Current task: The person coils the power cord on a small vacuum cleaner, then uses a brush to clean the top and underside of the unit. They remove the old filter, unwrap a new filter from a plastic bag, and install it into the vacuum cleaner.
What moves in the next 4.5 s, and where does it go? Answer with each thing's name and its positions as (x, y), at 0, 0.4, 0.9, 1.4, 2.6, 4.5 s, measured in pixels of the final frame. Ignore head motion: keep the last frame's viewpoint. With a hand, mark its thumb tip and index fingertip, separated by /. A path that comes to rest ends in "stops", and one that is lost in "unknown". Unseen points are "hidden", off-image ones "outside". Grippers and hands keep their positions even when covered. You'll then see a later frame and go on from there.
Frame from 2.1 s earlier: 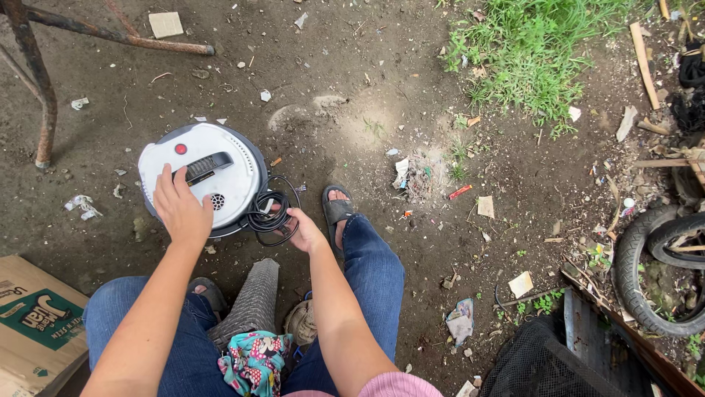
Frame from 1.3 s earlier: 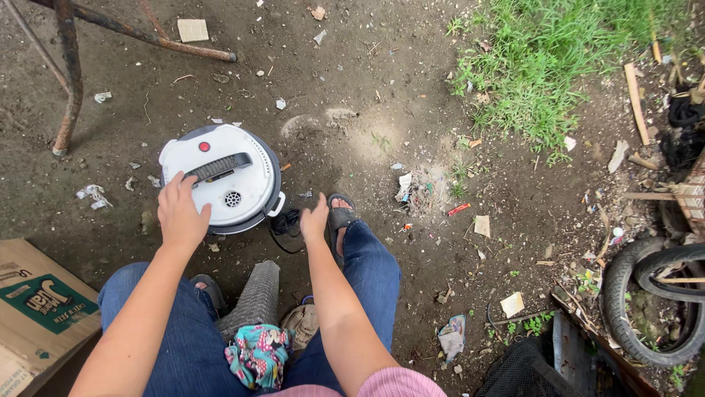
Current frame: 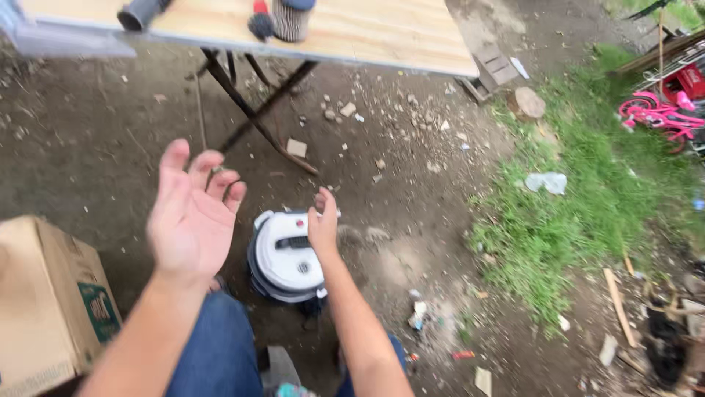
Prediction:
cylindrical pleated filter with black cap: (292, 18) (292, 18) (292, 30) (347, 25) (269, 185) hidden
long black brush with red collar: (261, 15) (261, 15) outside (371, 3) (400, 191) (311, 243)
left hand: (191, 193)/(198, 171) (267, 222)/(272, 218) (283, 238)/(289, 239) (293, 241)/(297, 242) (271, 215)/(251, 157) (247, 134)/(236, 106)
right hand: (309, 205)/(319, 182) (250, 23)/(252, 1) outside (352, 26)/outside (373, 180)/(368, 181) (291, 242)/(297, 233)

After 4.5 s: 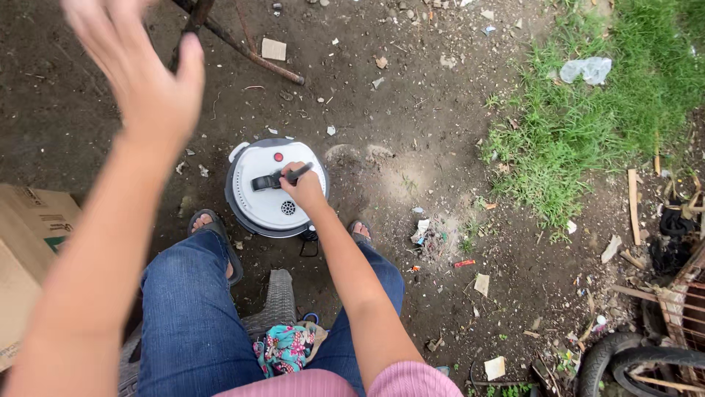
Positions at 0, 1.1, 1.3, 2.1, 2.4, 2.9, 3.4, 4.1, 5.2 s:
cylindrical pleated filter with black cap: hidden (223, 188) (232, 192) outside outside hidden hidden hidden hidden
long black brush with red collar: (295, 174) (318, 241) (320, 247) (301, 185) (315, 202) (323, 197) (316, 163) (324, 164) (301, 133)
left hand: (177, 40)/outside (232, 202)/(199, 180) (244, 203)/(226, 181) outside outside (121, 240)/(118, 231) (263, 184)/(259, 160) (274, 195)/(268, 177) (272, 195)/(265, 177)
right hand: (277, 170)/(283, 159) (309, 225)/(310, 216) (310, 231)/(311, 224) (288, 165)/(289, 153) (300, 177)/(305, 166) (308, 178)/(315, 166) (289, 171)/(287, 161) (297, 167)/(305, 161) (279, 167)/(292, 166)

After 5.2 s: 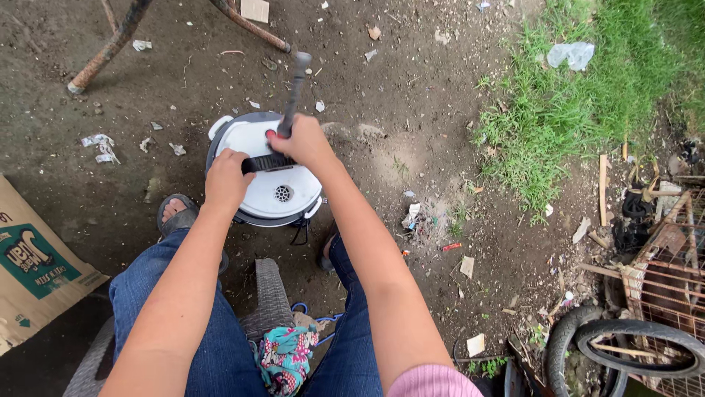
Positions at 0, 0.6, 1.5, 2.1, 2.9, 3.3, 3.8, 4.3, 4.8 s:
long black brush with red collar: (291, 107) (360, 188) (346, 181) (316, 153) (265, 228) (247, 208) (253, 155) (283, 109) (295, 99)
left hand: (256, 176)/(248, 156) (255, 163)/(255, 161) (201, 156)/(196, 149) (243, 177)/(245, 156) (228, 167)/(246, 155) (229, 161)/(247, 154) (180, 137)/(170, 115) (272, 184)/(264, 159) (270, 177)/(266, 158)
right hand: (266, 145)/(281, 144) (321, 175)/(322, 177) (307, 174)/(310, 172) (300, 148)/(307, 138) (260, 207)/(263, 199) (221, 205)/(229, 194) (221, 164)/(225, 149) (268, 131)/(271, 117) (293, 123)/(294, 116)

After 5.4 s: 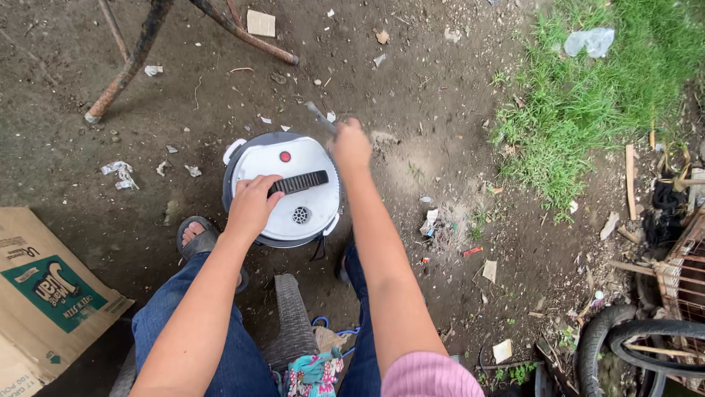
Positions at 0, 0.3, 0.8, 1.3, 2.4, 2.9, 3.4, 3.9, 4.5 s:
white and black vacuum cleaner lid with handle: (283, 187) (284, 188) (283, 177) (269, 197) (267, 177) (275, 201) (296, 205) (312, 199) (309, 234)
long black brush with red collar: (326, 122) (359, 173) (395, 220) (396, 224) (343, 225) (365, 130) (403, 170) (314, 279) (311, 294)
left hand: (282, 196)/(280, 178) (300, 200)/(294, 170) (290, 173)/(258, 168) (212, 153)/(217, 167) (206, 156)/(220, 161) (223, 164)/(223, 178) (230, 164)/(239, 175) (223, 149)/(244, 143) (266, 188)/(254, 170)
right hand: (327, 132)/(330, 126) (338, 169)/(343, 168) (376, 189)/(372, 183) (365, 194)/(365, 182) (325, 198)/(327, 188) (334, 137)/(341, 129) (356, 158)/(362, 156) (303, 240)/(309, 226) (302, 265)/(308, 252)

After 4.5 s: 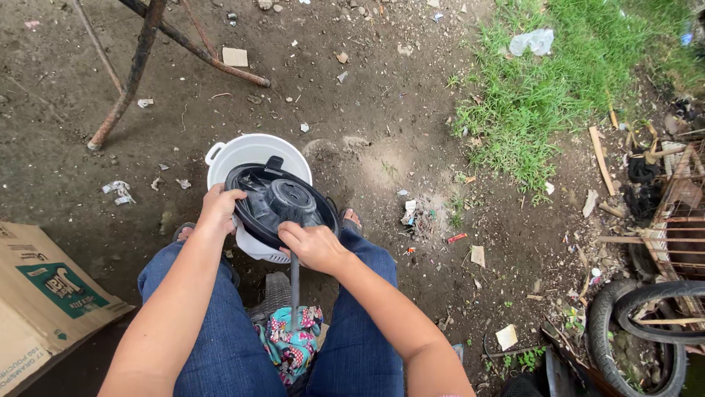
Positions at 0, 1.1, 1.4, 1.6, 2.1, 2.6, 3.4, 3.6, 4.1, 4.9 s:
white and black vacuum cleaner lid with handle: (280, 210) (255, 190) (255, 193) (255, 192) (258, 192) (252, 195) (247, 194) (246, 191) (244, 124) (336, 178)
long black brush with red collar: (294, 276) (312, 223) (288, 202) (304, 194) (302, 203) (304, 178) (295, 200) (309, 211) (341, 213) hidden
left hand: (247, 190)/(236, 178) (220, 193)/(200, 189) (228, 204)/(199, 201) (228, 204)/(200, 201) (234, 204)/(207, 199) (240, 210)/(211, 201) (236, 202)/(227, 207) (233, 201)/(222, 201) (225, 163)/(220, 166) (282, 239)/(255, 199)
right hand: (283, 251)/(287, 237) (292, 198)/(289, 190) (266, 187)/(271, 187) (280, 182)/(281, 181) (277, 184)/(277, 184) (273, 166)/(273, 174) (281, 186)/(285, 186) (285, 195)/(286, 200) (339, 183)/(335, 181) (345, 141)/(338, 137)

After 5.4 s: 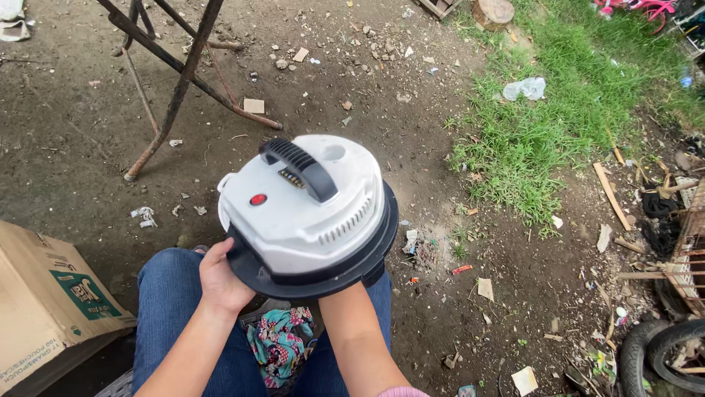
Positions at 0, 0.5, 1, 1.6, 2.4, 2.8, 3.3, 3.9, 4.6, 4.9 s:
white and black vacuum cleaner lid with handle: (307, 215) (301, 191) (273, 192) (284, 193) (284, 204) (293, 215) (287, 209) (273, 200) (307, 67) (369, 13)
long black brush with red collar: hidden (393, 212) (367, 139) (325, 185) (343, 167) (340, 166) (368, 204) (340, 225) (437, 1) (498, 68)
left hand: (230, 237)/(252, 221) (234, 233)/(253, 198) (216, 237)/(231, 200) (230, 235)/(241, 200) (251, 251)/(257, 212) (259, 257)/(267, 213) (254, 248)/(261, 212) (234, 236)/(232, 196) (233, 193)/(250, 183) (242, 182)/(270, 172)
right hand: (335, 193)/(328, 191) (361, 189)/(354, 191) (343, 126)/(341, 134) (314, 160)/(326, 160) (313, 158)/(313, 161) (300, 159)/(297, 163) (348, 190)/(344, 191) (331, 203)/(335, 192) (382, 38)/(386, 28) (433, 51)/(416, 54)

